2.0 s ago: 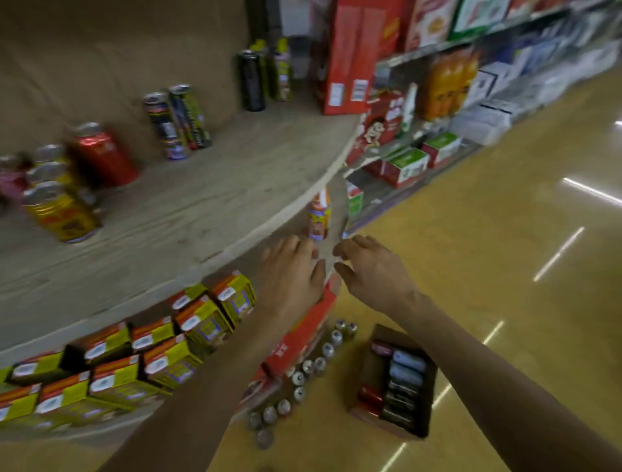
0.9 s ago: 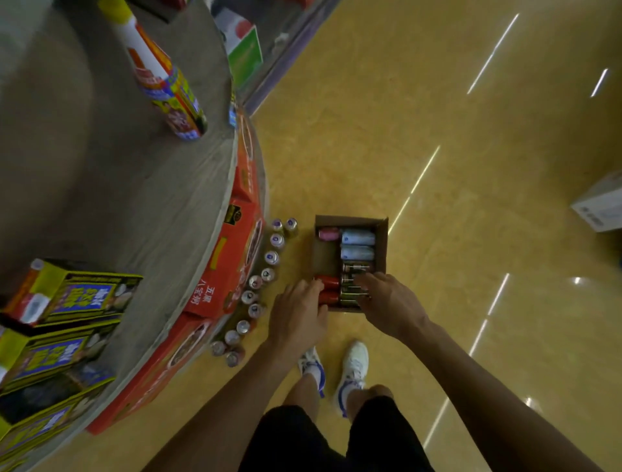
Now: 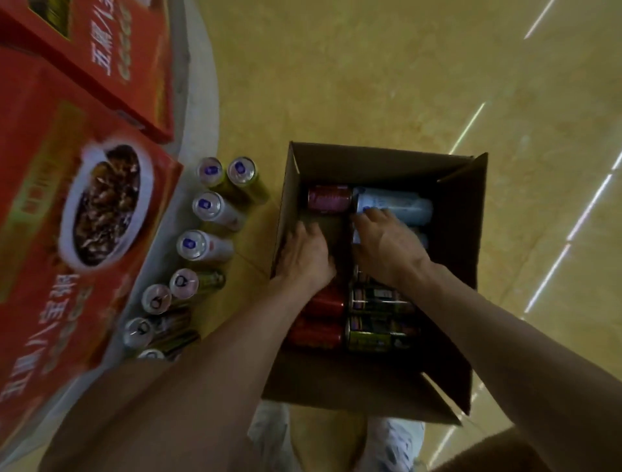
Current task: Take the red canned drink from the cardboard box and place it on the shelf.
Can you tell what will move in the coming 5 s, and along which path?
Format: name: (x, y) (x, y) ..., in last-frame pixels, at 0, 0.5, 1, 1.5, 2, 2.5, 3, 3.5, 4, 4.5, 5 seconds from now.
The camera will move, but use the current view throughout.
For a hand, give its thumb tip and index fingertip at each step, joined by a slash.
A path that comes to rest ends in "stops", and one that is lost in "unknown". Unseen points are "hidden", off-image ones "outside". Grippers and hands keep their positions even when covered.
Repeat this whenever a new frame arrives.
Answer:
pink milk drink can: (329, 200) (329, 200) (318, 199) (333, 183) (364, 191) (364, 185) (358, 187) (342, 186) (275, 308) hidden hidden
left hand: (329, 257)/(313, 219) (328, 218)/(305, 187) (326, 218)/(300, 195) (331, 180)/(318, 171) (374, 185)/(356, 176) (383, 197)/(379, 177) (389, 202)/(345, 165) (367, 206)/(354, 179) (348, 355)/(293, 281) unknown
right hand: (351, 245)/(352, 220) (336, 219)/(336, 190) (333, 214)/(336, 195) (336, 214)/(356, 182) (350, 222)/(385, 185) (352, 211)/(363, 180) (336, 227)/(361, 182) (329, 224)/(354, 180) (254, 409)/(296, 304) unknown

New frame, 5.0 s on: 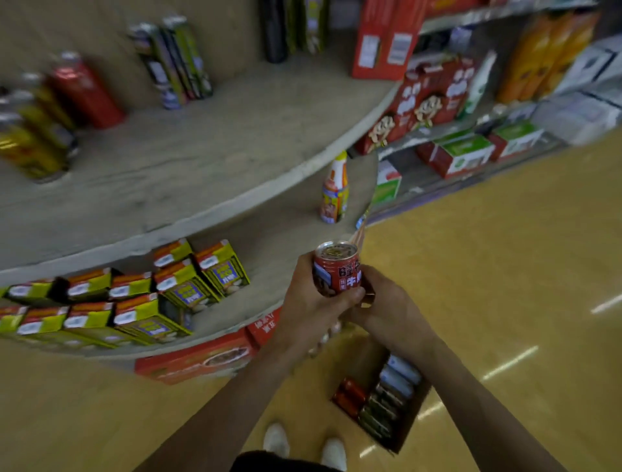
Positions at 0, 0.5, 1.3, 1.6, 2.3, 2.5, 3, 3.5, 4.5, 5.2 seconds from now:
pink milk drink can: (337, 270) (138, 218) outside outside outside outside outside outside outside outside
pink milk drink can: hidden outside outside outside outside outside outside (24, 114) (17, 107) (9, 101)
left hand: (358, 293)/(333, 257) (191, 239)/(149, 201) outside outside outside outside outside (7, 161)/outside (12, 155)/outside (12, 150)/outside
right hand: (337, 308)/(340, 272) (170, 268)/(166, 230) outside outside outside outside outside outside outside outside

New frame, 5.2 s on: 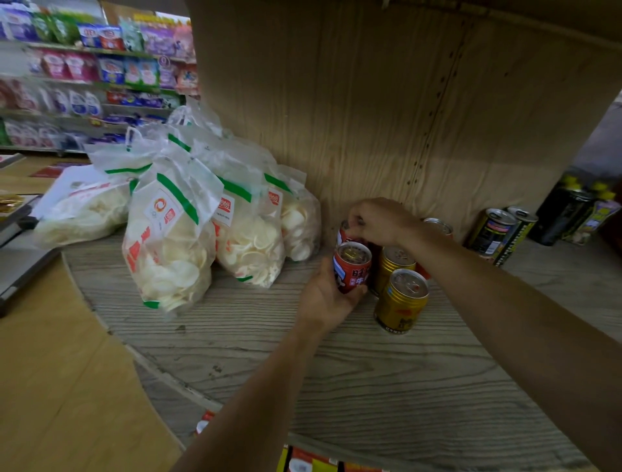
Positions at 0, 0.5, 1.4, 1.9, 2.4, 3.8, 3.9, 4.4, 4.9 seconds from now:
left hand: (365, 286)/(340, 253) (366, 287)/(340, 254) (366, 283)/(342, 247) (369, 282)/(343, 250) (366, 285)/(342, 254) (374, 340)/(363, 320) (398, 364)/(393, 351) outside outside
right hand: (347, 230)/(355, 232) (352, 231)/(354, 234) (354, 226)/(355, 231) (375, 231)/(361, 232) (409, 254)/(394, 251) (451, 377)/(438, 354) (468, 390)/(455, 378) outside outside

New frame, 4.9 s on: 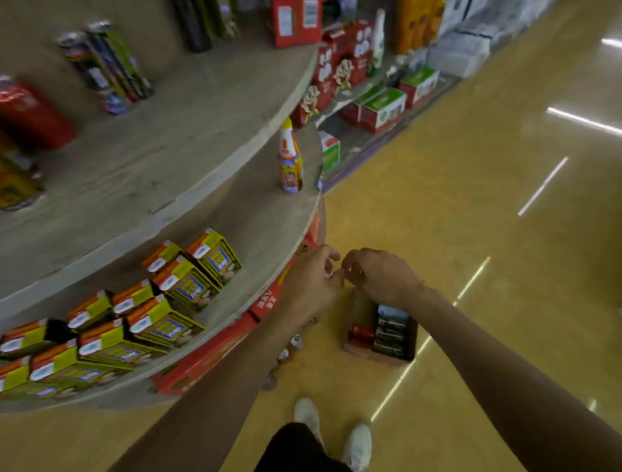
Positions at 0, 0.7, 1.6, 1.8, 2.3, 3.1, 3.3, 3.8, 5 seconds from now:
red herbal tea can: (363, 332) (363, 332) (363, 332) (362, 329) (359, 325) (372, 307) (371, 306) (372, 301) (364, 305)
left hand: (343, 269)/(340, 255) (356, 308)/(357, 298) (360, 333)/(355, 324) (358, 336)/(354, 324) (360, 333)/(355, 323) (376, 305)/(367, 299) (375, 308)/(367, 296) (377, 308)/(372, 296) (371, 315)/(363, 303)
right hand: (347, 269)/(343, 265) (367, 304)/(363, 302) (365, 334)/(365, 326) (366, 335)/(367, 328) (366, 331)/(367, 322) (371, 316)/(379, 305) (370, 316)/(376, 306) (366, 312)/(378, 303) (358, 318)/(363, 311)

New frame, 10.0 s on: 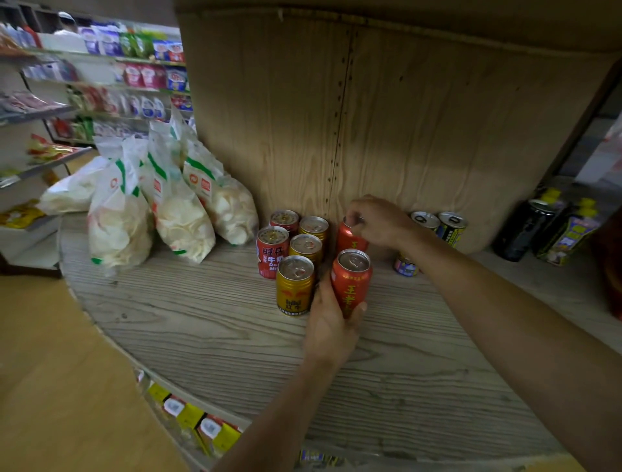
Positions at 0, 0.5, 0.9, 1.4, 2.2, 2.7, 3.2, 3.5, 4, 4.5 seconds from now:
red herbal tea can: (351, 279) (353, 272) (351, 267) stops
left hand: (364, 302)/(327, 263) (363, 294)/(327, 257) (363, 290)/(327, 255) (362, 284)/(331, 251) (361, 285)/(330, 249) (361, 288)/(324, 252) (355, 280)/(325, 250) (354, 281)/(325, 250) (355, 300)/(322, 259) (356, 303)/(332, 271)
right hand: (354, 227)/(350, 224) (357, 228)/(354, 228) (386, 256)/(373, 233) (349, 290)/(350, 268) (349, 291)/(355, 267) (345, 288)/(353, 266) (340, 284)/(347, 268) (341, 287)/(350, 267) (342, 317)/(353, 276) (332, 311)/(348, 277)

